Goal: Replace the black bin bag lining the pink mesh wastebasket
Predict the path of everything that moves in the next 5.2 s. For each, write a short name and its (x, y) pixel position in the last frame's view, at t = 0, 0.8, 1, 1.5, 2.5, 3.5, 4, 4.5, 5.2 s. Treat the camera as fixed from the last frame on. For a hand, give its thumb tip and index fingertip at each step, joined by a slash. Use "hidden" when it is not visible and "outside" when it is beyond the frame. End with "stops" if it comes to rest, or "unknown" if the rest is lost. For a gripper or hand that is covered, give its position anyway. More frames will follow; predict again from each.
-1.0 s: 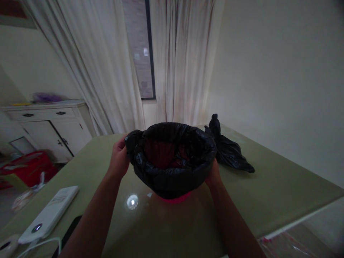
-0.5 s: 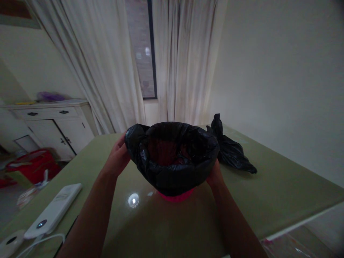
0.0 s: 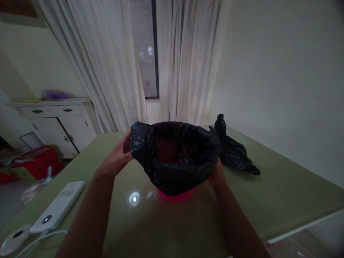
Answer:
black bin bag, untied: (175, 158) (170, 159) (171, 156) (177, 149) (158, 134) (30, 93) (68, 162) stops
black bin bag with rubbish inside: (235, 151) (235, 151) (235, 151) (235, 151) (235, 151) (235, 151) (235, 151) (229, 150) (188, 88)
left hand: (141, 154)/(145, 128) (149, 143)/(141, 125) (151, 142)/(141, 127) (146, 147)/(148, 125) (141, 145)/(127, 115) (97, 134)/(58, 135) (76, 143)/(69, 142) (131, 136)/(138, 137) (142, 142)/(145, 155)
right hand: (206, 153)/(204, 145) (203, 160)/(207, 146) (204, 169)/(215, 152) (227, 145)/(212, 140) (178, 69)/(175, 81) (114, 65)/(110, 71) (164, 103)/(165, 106) (223, 146)/(226, 144) (213, 61)/(204, 53)

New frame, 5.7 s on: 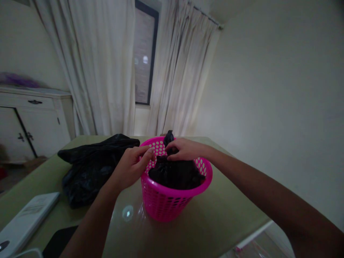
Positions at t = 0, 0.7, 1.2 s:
black bin bag with rubbish inside: (176, 172) (171, 166) (168, 164)
left hand: (155, 150)/(153, 163) (158, 153)/(158, 152) (154, 154)/(152, 150)
right hand: (168, 156)/(165, 155) (164, 153)/(165, 149) (182, 146)/(180, 148)

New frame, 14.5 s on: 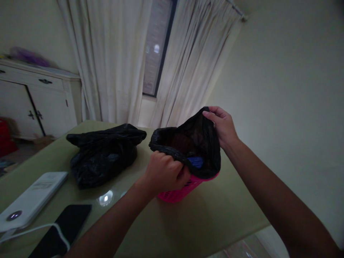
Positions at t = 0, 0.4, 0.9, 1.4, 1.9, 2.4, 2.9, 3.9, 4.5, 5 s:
black bin bag with rubbish inside: (189, 146) (194, 146) (194, 147) (190, 147) (190, 146) (188, 144) (191, 146) (197, 148) (188, 150) (187, 150)
left hand: (183, 165)/(174, 173) (173, 151)/(177, 148) (163, 142)/(161, 127) unknown
right hand: (202, 113)/(206, 111) (222, 118)/(225, 119) (221, 118)/(223, 118) (210, 119)/(211, 117) (220, 119)/(222, 115) (220, 129)/(227, 118) (244, 128)/(248, 121) (162, 147)/(158, 146) (219, 131)/(215, 120) (211, 139)/(203, 117)

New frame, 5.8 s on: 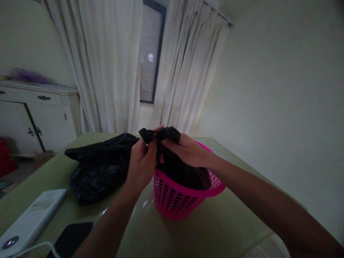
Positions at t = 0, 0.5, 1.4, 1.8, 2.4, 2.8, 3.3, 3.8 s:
black bin bag with rubbish inside: (182, 168) (189, 172) (185, 173) (181, 174) (178, 169) (180, 173) (195, 146) (233, 140)
left hand: (161, 134)/(165, 132) (173, 162)/(193, 149) (165, 146)/(169, 142) (165, 141)/(166, 142) (132, 126)/(131, 134) (152, 139)/(146, 129) (195, 203)/(190, 203) (134, 143)/(132, 143)
right hand: (159, 144)/(158, 150) (169, 150)/(167, 149) (176, 157)/(164, 136) (172, 161)/(160, 137) (202, 161)/(196, 167) (183, 163)/(177, 147) (203, 119)/(203, 118) (242, 126)/(246, 124)

